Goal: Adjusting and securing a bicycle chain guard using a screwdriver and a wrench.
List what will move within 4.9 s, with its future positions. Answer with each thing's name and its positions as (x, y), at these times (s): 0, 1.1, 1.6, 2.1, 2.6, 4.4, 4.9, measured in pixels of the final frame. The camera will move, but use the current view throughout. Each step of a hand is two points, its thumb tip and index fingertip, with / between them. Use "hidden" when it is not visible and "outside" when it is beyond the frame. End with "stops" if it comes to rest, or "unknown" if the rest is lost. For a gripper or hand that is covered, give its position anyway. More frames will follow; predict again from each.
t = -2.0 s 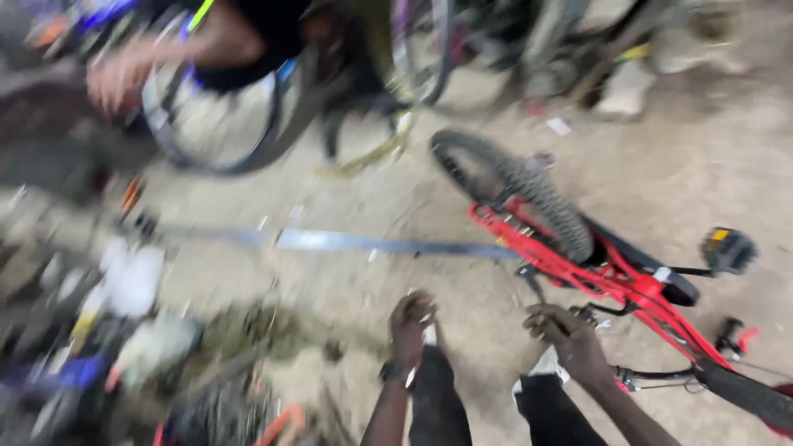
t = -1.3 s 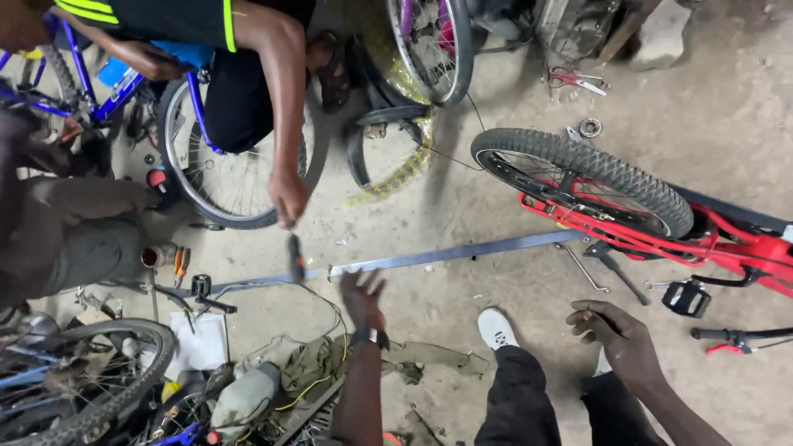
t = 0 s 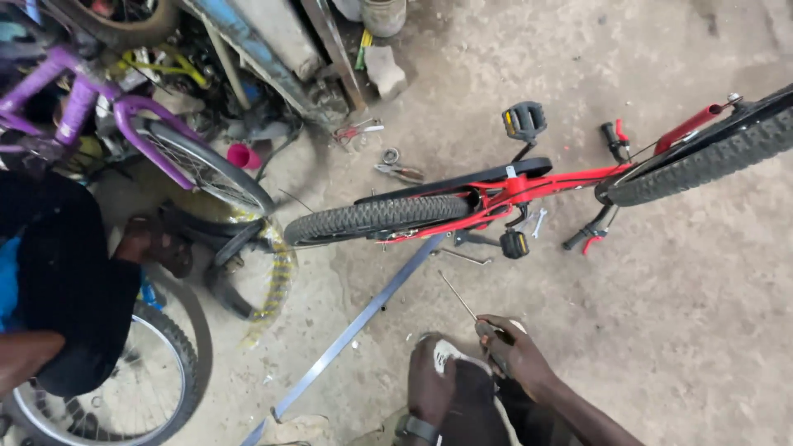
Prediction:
screwdriver with black and orange handle: (476, 318) (462, 309) (465, 287) (456, 279) hidden hidden hidden
left hand: (452, 362)/(439, 337) (437, 258)/(444, 244) (446, 262)/(455, 244) (442, 255)/(439, 249) (445, 219)/(450, 208) (427, 254)/(433, 237) (426, 259)/(432, 242)
right hand: (486, 338)/(477, 321) (472, 343)/(477, 327) (474, 335)/(475, 324) (466, 326)/(473, 311) (484, 329)/(488, 319) unknown

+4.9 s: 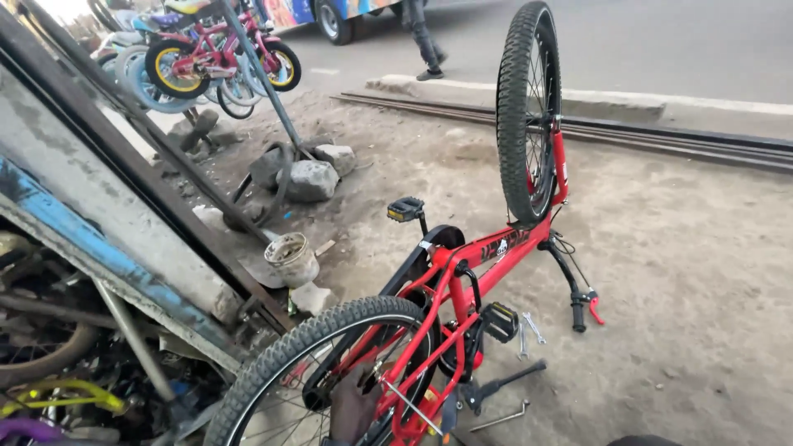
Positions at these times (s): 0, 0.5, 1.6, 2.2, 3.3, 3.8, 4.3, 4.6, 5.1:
screwdriver with black and orange handle: hidden (444, 428) (437, 427) (445, 433) (425, 443) (474, 385) (454, 402) (459, 400) (459, 394)
left hand: (378, 390)/(375, 368) (378, 386)/(373, 372) (381, 381)/(377, 370) (373, 388)/(372, 373) (373, 390)/(372, 372) (382, 385)/(380, 365) (387, 378)/(389, 368) stops

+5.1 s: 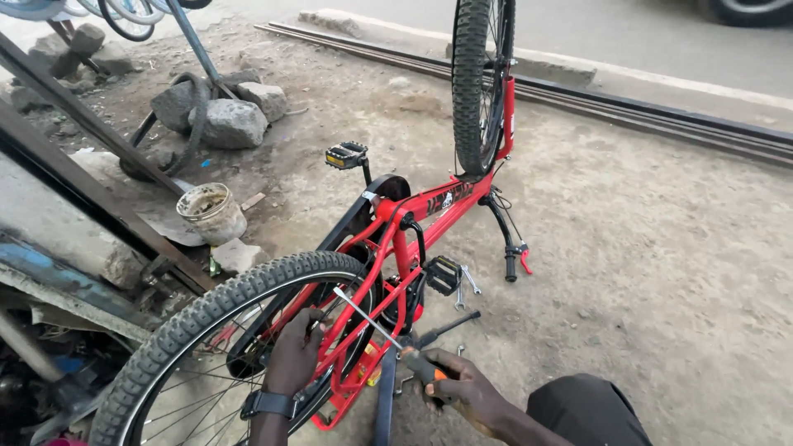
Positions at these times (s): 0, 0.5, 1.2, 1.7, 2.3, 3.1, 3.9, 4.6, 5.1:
screwdriver with black and orange handle: (396, 344) (401, 337) (399, 335) (362, 317) (334, 317) (359, 317) (372, 382) (375, 381) (378, 368)
left hand: (320, 330)/(323, 318) (320, 329)/(319, 314) (317, 329)/(315, 318) (308, 334)/(309, 317) (308, 339)/(308, 326) (303, 334)/(310, 323) (294, 332)/(300, 319) (293, 331)/(302, 318) (295, 332)/(304, 324)
right hand: (433, 388)/(413, 361) (436, 383)/(417, 357) (429, 384)/(409, 349) (352, 336)/(356, 348) (317, 347)/(324, 342) (367, 358)/(365, 332) (400, 421)/(389, 385) (398, 418)/(390, 379) (398, 406)/(394, 369)

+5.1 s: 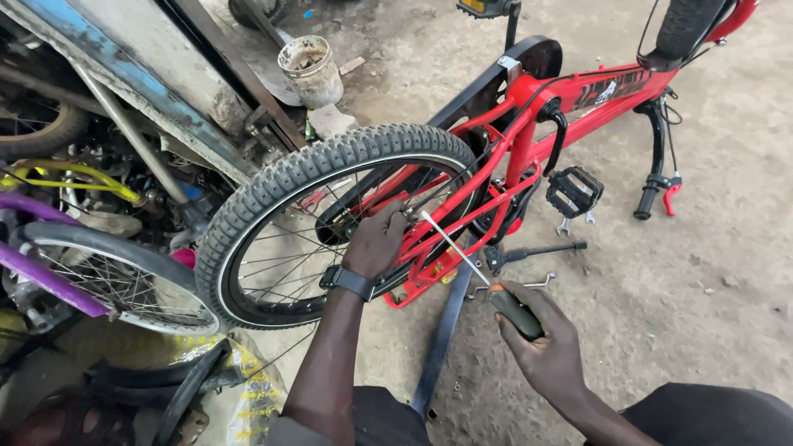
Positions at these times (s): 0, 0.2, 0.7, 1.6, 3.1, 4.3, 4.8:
screwdriver with black and orange handle: (484, 279) (481, 277) (480, 262) (473, 248) (471, 254) (464, 254) (455, 258)
left hand: (398, 217)/(406, 212) (395, 220)/(406, 212) (400, 220)/(407, 210) (404, 228)/(411, 219) (417, 236)/(408, 221) (417, 235)/(407, 222) (413, 238)/(407, 228)
right hand: (499, 324)/(503, 285) (499, 324)/(501, 284) (494, 311)/(500, 271) (486, 298)/(485, 261) (478, 303)/(474, 274) (472, 304)/(466, 278) (465, 305)/(460, 277)

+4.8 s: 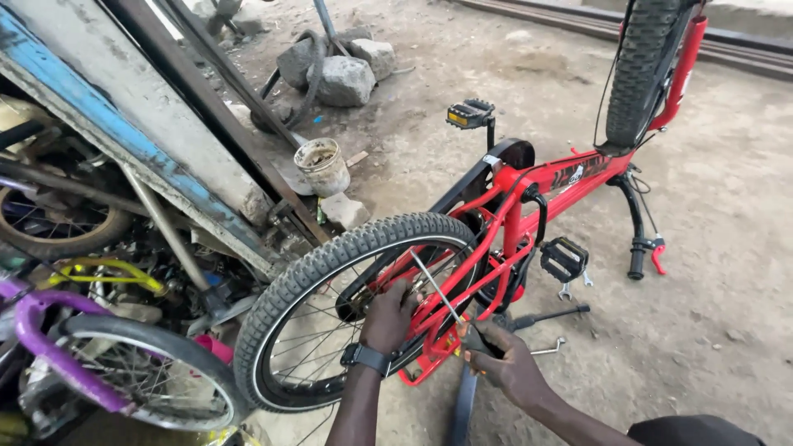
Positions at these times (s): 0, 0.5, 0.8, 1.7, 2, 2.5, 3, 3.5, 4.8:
screwdriver with black and orange handle: (455, 315) (456, 308) (429, 284) (430, 287) (429, 286) (429, 288) (439, 293) (442, 295) (467, 295)
left hand: (416, 299)/(411, 291) (416, 300)/(411, 287) (417, 293)/(412, 287) (412, 294)/(408, 284) (408, 298)/(403, 286) (409, 293)/(406, 282) (410, 292)/(407, 283) (412, 291)/(407, 280) (413, 289)/(411, 274)
right hand: (467, 357)/(460, 332) (469, 351)/(464, 324) (430, 309)/(432, 291) (431, 310)/(424, 293) (432, 309)/(421, 291) (429, 313)/(418, 291) (439, 320)/(416, 290) (443, 314)/(419, 286) (443, 288)/(438, 294)

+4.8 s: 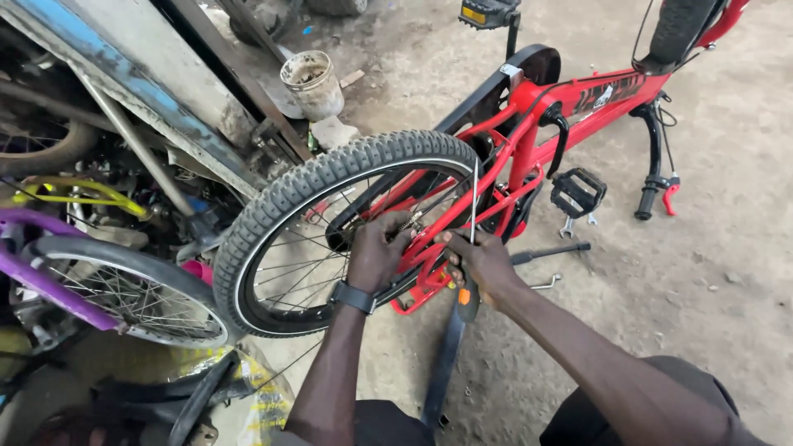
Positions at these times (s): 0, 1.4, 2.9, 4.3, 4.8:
screwdriver with black and orange handle: (472, 242) (470, 232) (442, 232) (440, 231) (456, 240)
left hand: (412, 233)/(411, 217) (406, 239)/(409, 216) (410, 237)/(413, 213) (399, 246)/(409, 208) (405, 243)/(415, 207)
right hand: (446, 233)/(440, 239) (439, 238)/(440, 229) (424, 241)/(429, 235) (427, 240)/(433, 235) (432, 223)/(430, 243)

